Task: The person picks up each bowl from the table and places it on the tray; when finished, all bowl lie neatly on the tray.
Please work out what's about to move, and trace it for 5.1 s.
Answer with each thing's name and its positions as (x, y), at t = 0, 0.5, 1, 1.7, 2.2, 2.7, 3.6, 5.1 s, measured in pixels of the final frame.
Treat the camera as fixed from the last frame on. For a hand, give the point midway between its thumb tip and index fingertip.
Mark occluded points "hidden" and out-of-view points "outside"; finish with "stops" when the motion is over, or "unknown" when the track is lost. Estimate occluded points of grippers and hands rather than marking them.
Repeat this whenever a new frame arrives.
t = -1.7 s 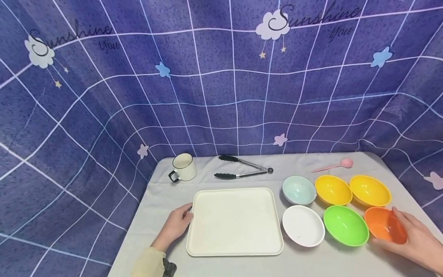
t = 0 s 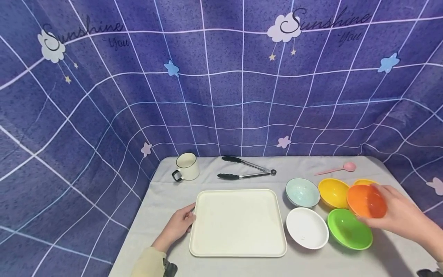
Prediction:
orange bowl: (367, 202) (313, 189) (268, 186) (223, 195) (204, 195) stops
yellow bowl: (365, 183) (365, 183) (365, 183) (365, 183) (365, 183) (365, 183) (365, 183) (370, 193)
right hand: (360, 203) (306, 189) (264, 186) (219, 195) (199, 195) (195, 195) (258, 185) (364, 193)

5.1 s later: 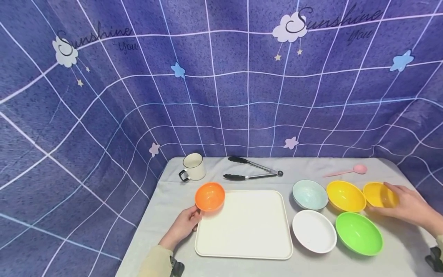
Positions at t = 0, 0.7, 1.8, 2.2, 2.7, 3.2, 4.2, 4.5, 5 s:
yellow bowl: (381, 197) (384, 197) (377, 187) (340, 184) (287, 192) (245, 211) (213, 234) (210, 236) (204, 239)
right hand: (375, 196) (379, 197) (369, 187) (333, 184) (279, 191) (239, 210) (204, 234) (201, 236) (195, 239)

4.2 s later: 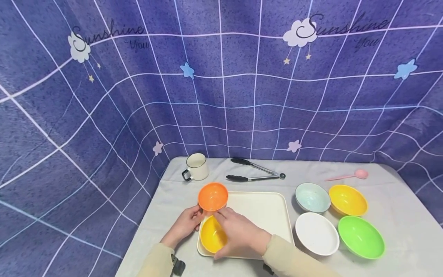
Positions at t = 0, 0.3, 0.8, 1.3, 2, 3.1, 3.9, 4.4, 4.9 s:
yellow bowl: (216, 235) (213, 236) (207, 239) stops
green bowl: (361, 237) (361, 237) (361, 237) (361, 237) (361, 237) (362, 235) (358, 234) (363, 233) (369, 221)
right hand: (208, 233) (205, 236) (199, 239) (196, 238) (250, 214) (350, 231) (351, 235) (355, 233) (362, 220)

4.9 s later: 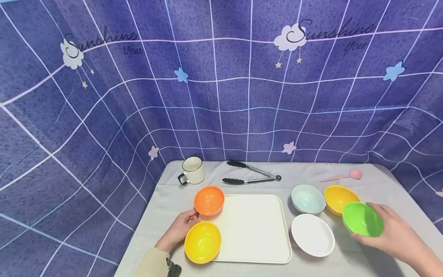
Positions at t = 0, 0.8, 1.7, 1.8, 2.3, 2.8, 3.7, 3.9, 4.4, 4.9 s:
green bowl: (363, 221) (321, 198) (246, 196) (243, 197) (236, 198) (239, 199) stops
right hand: (356, 220) (312, 198) (241, 196) (239, 197) (232, 199) (235, 194) (301, 187) (317, 189) (335, 199) (336, 201)

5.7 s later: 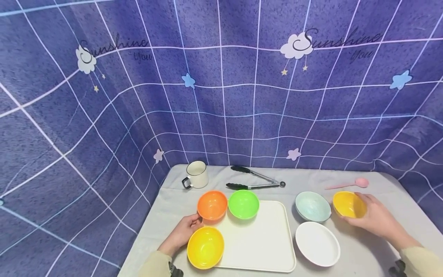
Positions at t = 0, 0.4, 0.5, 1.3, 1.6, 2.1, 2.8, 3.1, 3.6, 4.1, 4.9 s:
yellow bowl: (350, 206) (356, 204) (356, 204) (331, 204) (305, 208) (274, 224) (253, 242) (246, 245) stops
right hand: (344, 206) (351, 204) (351, 204) (323, 204) (299, 207) (268, 222) (245, 241) (239, 245) (235, 247) (240, 244) (305, 238)

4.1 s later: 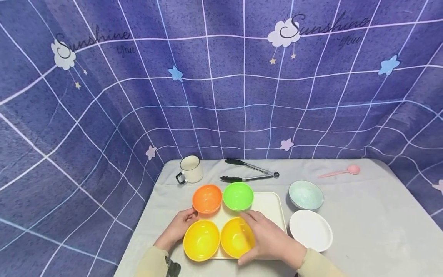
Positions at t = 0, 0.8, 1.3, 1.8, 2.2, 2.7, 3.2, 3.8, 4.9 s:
white bowl: (311, 231) (311, 231) (310, 231) (308, 230) (307, 229) (305, 229) (297, 229) (279, 234) (278, 237)
right hand: (235, 236) (297, 227) (307, 231) (304, 231) (302, 230) (301, 230) (293, 229) (275, 232) (275, 229)

